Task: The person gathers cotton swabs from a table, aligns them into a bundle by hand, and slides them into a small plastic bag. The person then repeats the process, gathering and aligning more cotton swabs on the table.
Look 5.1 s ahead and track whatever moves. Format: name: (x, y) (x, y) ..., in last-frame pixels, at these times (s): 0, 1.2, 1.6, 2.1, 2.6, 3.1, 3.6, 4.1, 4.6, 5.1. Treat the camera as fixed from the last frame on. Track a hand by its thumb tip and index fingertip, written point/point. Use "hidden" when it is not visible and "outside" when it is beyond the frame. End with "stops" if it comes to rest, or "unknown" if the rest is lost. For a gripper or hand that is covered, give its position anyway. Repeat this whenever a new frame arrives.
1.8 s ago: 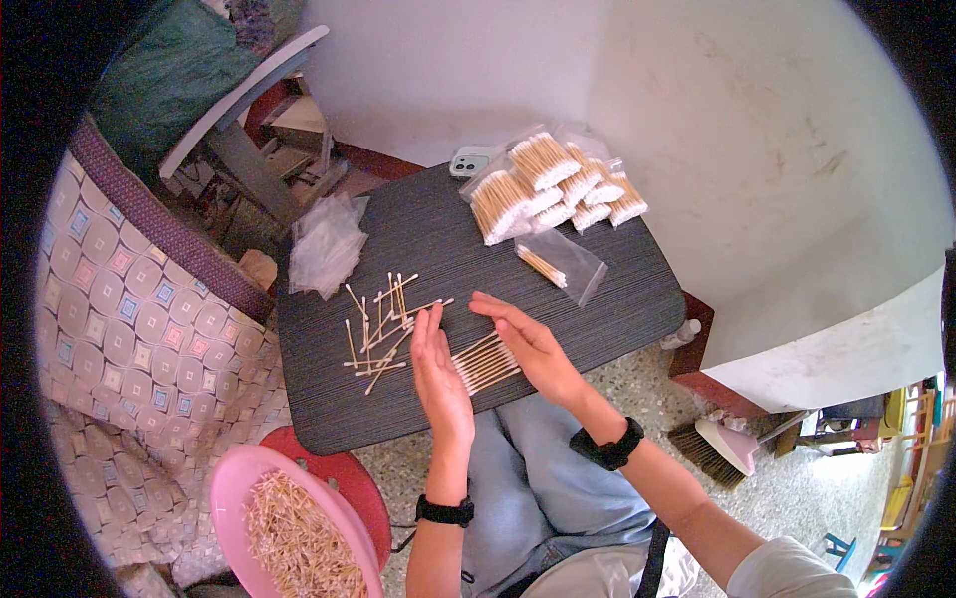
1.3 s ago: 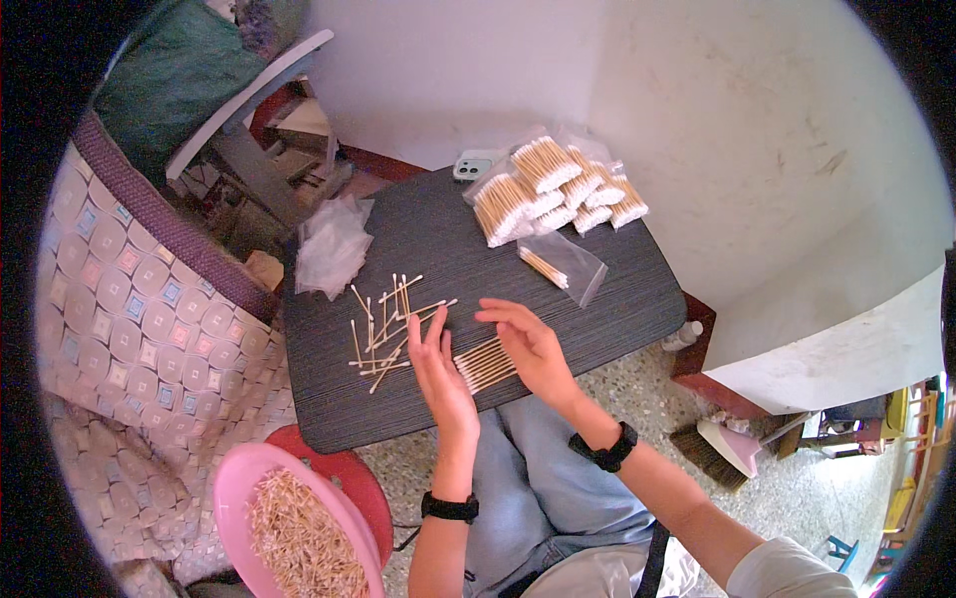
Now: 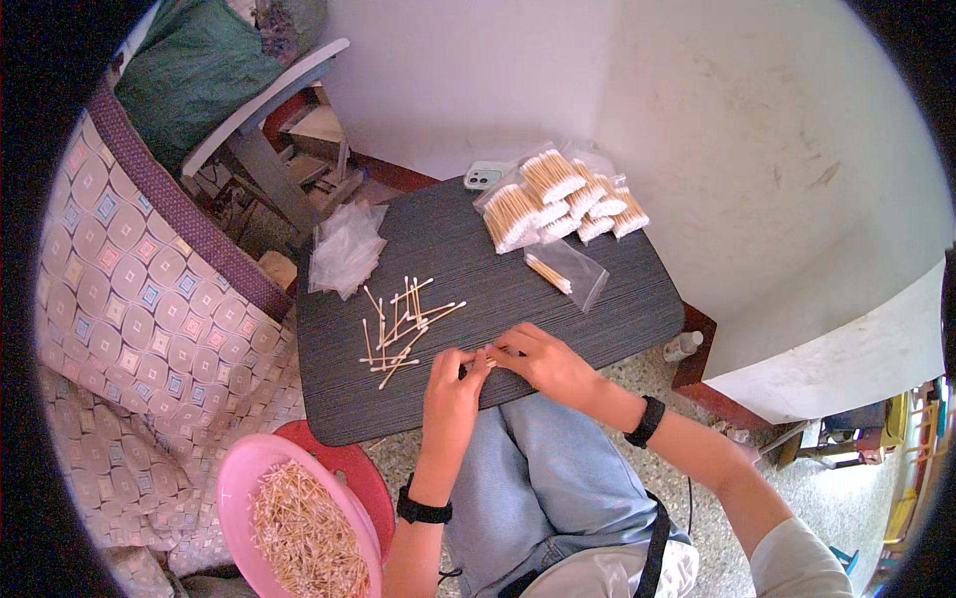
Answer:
bundle of cotton swabs: (485, 360) (487, 360) (488, 360) (490, 364) (502, 375) (507, 375) (506, 376) (508, 380) (550, 378) (586, 362)
left hand: (486, 373)/(486, 359) (477, 367)/(476, 357) (476, 368)/(475, 361) (478, 371)/(474, 365) (496, 382)/(498, 370) (488, 379)/(493, 366) (488, 382)/(491, 368) (487, 383)/(490, 370) (531, 379)/(533, 371) (566, 364)/(565, 356)
right hand: (511, 372)/(489, 355) (505, 363)/(500, 353) (504, 364)/(499, 353) (508, 373)/(495, 359) (519, 378)/(506, 362) (523, 368)/(509, 359) (525, 367)/(517, 358) (531, 379)/(516, 362) (571, 388)/(559, 366) (614, 381)/(603, 358)

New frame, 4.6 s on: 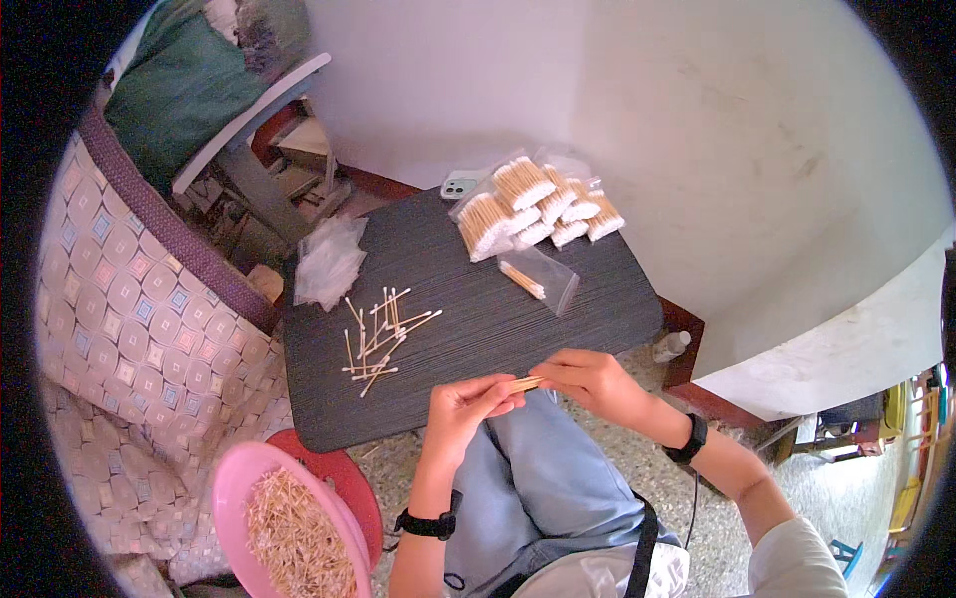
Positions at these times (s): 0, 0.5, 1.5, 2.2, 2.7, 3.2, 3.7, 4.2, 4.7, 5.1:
bundle of cotton swabs: (526, 383) (563, 366) (587, 309) (564, 310) (558, 309) (550, 306) (539, 304) (532, 306) (526, 312) (519, 317)
small clear zip bag with swabs: (539, 280) (539, 280) (539, 271) (533, 296) (530, 296) (528, 297) (526, 298) (525, 301) (523, 310) (517, 311)
left hand: (507, 385)/(510, 377) (543, 368)/(543, 360) (560, 305)/(551, 306) (561, 340)/(552, 334) (561, 337)/(552, 334) (560, 334)/(551, 331) (560, 336)/(553, 331) (551, 333)/(543, 328) (492, 301)/(478, 280) (485, 302)/(480, 282)
right hand: (547, 392)/(534, 371) (592, 384)/(579, 361) (599, 319)/(601, 310) (574, 320)/(577, 306) (569, 322)/(580, 317) (571, 317)/(572, 306) (564, 328)/(564, 314) (562, 325)/(560, 311) (561, 323)/(551, 307) (554, 320)/(544, 305)

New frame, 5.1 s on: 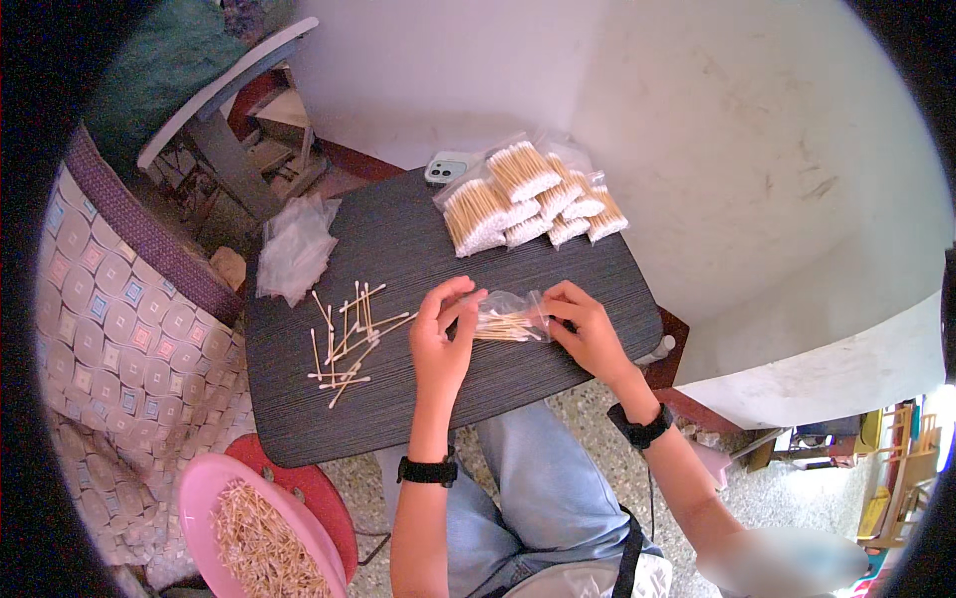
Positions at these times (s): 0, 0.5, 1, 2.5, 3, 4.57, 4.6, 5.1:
small clear zip bag with swabs: (508, 317) (504, 336) (501, 341) (497, 340) (500, 336) (498, 309) (498, 309) (501, 300)
right hand: (545, 326)/(535, 309) (526, 363)/(540, 343) (521, 376)/(540, 357) (513, 365)/(531, 357) (526, 358)/(535, 344) (523, 311)/(530, 295) (524, 307)/(530, 292) (519, 293)/(523, 275)

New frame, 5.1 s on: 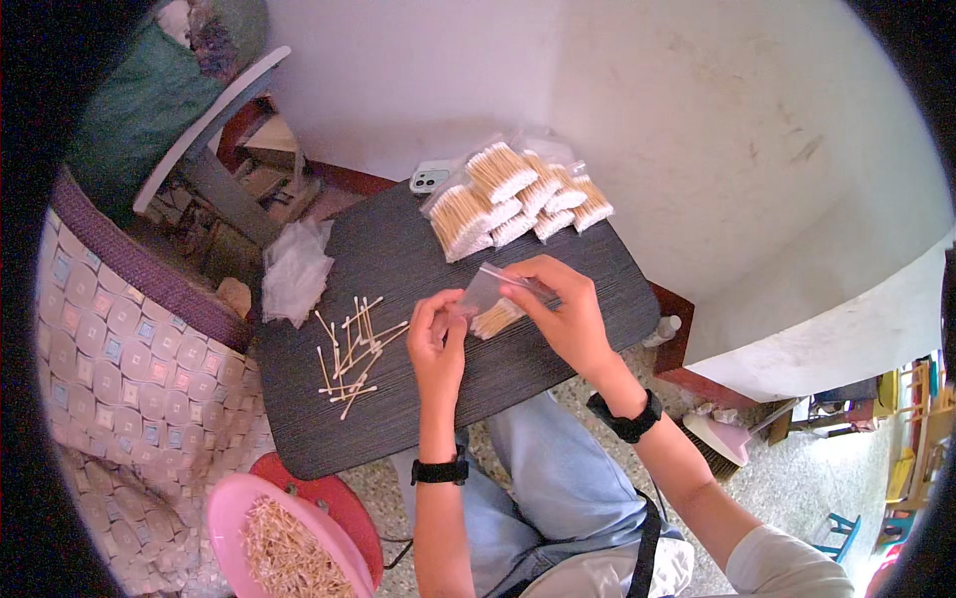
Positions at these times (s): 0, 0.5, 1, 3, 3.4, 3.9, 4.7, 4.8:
small clear zip bag with swabs: (493, 300) (509, 292) (505, 295) (494, 295) (531, 256) (527, 262) (534, 254) (533, 256)
left hand: (459, 316)/(454, 292) (453, 303)/(453, 295) (450, 301)/(447, 289) (442, 302)/(442, 289) (433, 300)/(442, 288) (431, 305)/(435, 292) (491, 523)/(480, 498) (491, 532)/(480, 508)
right hand: (508, 292)/(509, 274) (536, 268)/(538, 260) (542, 271)/(542, 264) (529, 292)/(534, 279) (555, 262)/(560, 258) (543, 272)/(559, 249) (551, 270)/(556, 261) (552, 270)/(556, 262)

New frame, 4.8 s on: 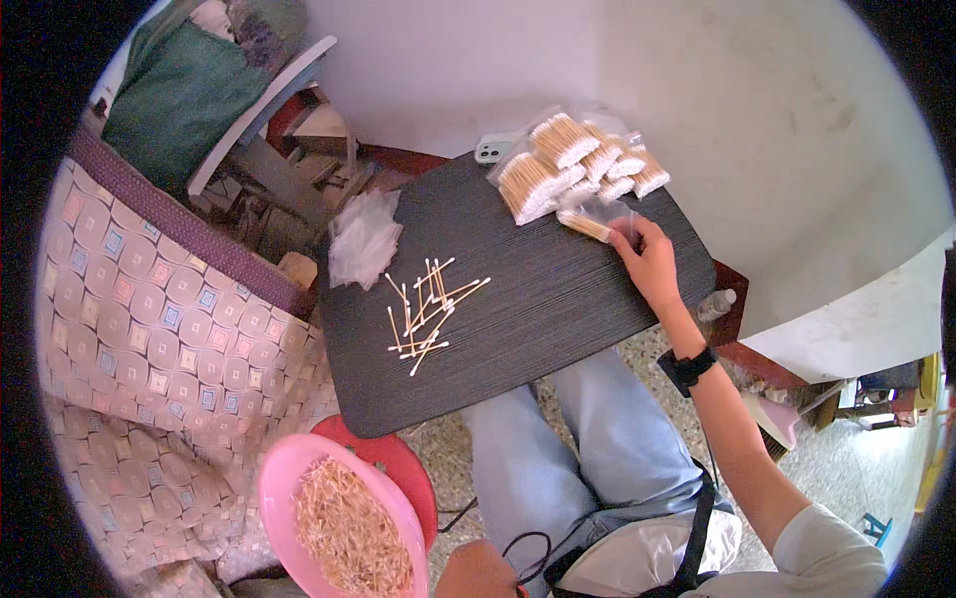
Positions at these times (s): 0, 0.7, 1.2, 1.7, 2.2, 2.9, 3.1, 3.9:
left hand: (562, 473)/(553, 448) (568, 521)/(565, 504) (561, 546)/(560, 534) (549, 559)/(546, 553) (527, 557)/(522, 555) (463, 412)/(441, 371) (433, 364)/(411, 333) (477, 459)/(473, 438)
right hand: (614, 234)/(618, 227) (615, 235)/(620, 228) (615, 235)/(618, 228) (616, 229)/(623, 213) (614, 233)/(623, 213) (598, 278)/(598, 266) (505, 362)/(481, 335) (658, 485)/(637, 480)

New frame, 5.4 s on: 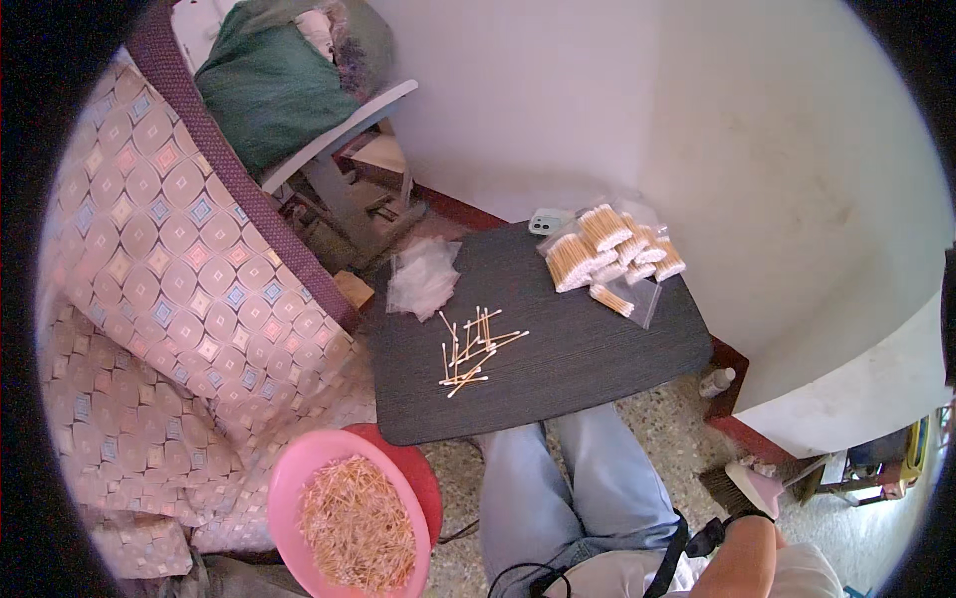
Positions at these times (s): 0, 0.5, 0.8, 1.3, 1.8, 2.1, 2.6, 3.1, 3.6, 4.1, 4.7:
small bunch of cotton swabs: hidden (466, 381) (468, 381) (500, 394) (514, 384) (519, 385) (530, 379) (523, 384) stops
left hand: (571, 517)/(578, 504) (474, 418)/(454, 390) (461, 413)/(450, 384) (485, 420)/(487, 397) (523, 415)/(505, 382) (528, 425)/(509, 393) (526, 397)/(517, 365) (480, 387)/(479, 364) (488, 391)/(491, 374) (513, 397)/(525, 378) (532, 404)/(508, 372)
right hand: outside (534, 412)/(514, 381) (491, 408)/(462, 381) (523, 402)/(506, 387) (542, 397)/(518, 381) (557, 407)/(524, 384) (546, 386)/(528, 354) (549, 391)/(532, 369) (549, 387)/(532, 370) (537, 391)/(525, 368) (537, 390)/(522, 366)

